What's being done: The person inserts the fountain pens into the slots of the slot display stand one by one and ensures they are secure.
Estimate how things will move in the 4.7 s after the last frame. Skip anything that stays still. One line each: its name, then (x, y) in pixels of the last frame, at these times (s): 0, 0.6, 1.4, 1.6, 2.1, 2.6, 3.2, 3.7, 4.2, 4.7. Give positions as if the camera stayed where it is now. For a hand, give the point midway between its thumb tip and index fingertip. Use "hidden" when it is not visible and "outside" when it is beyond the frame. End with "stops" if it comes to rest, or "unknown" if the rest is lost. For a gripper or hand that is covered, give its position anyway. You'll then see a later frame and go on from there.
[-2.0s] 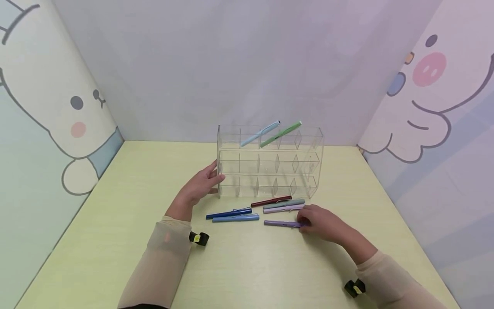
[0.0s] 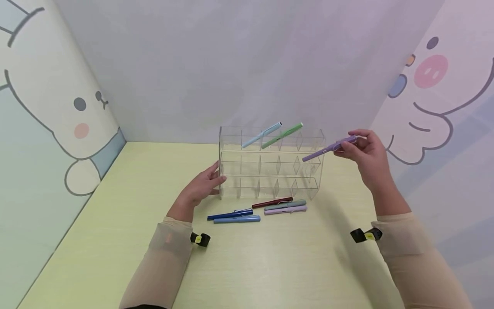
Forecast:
purple fountain pen: (330, 149) (328, 124) (304, 135) stops
right hand: (350, 139) (349, 112) (322, 126) (321, 126) (320, 127) (331, 122) (345, 143) (326, 180) (307, 206) (303, 212)

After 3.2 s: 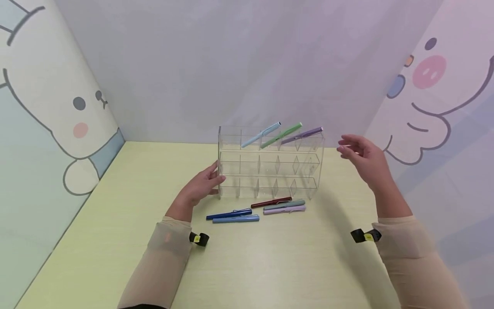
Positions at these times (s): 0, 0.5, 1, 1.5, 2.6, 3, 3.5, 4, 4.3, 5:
pale lilac fountain pen: (285, 209) (285, 209) (285, 209) (285, 210) (287, 202) (294, 174) (286, 154) (277, 153) (270, 156) (261, 160)
right hand: (343, 142) (325, 179) (306, 205) (302, 212) (303, 198) (312, 172) (303, 149) (290, 148) (283, 151) (271, 156)

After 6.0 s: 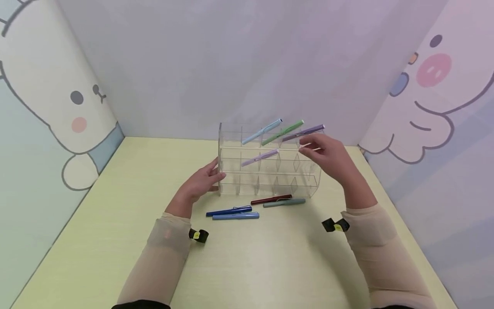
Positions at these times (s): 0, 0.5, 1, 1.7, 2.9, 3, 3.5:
gray-green fountain pen: (284, 203) (284, 203) (284, 203) (285, 203) (297, 192) (300, 187) (302, 167)

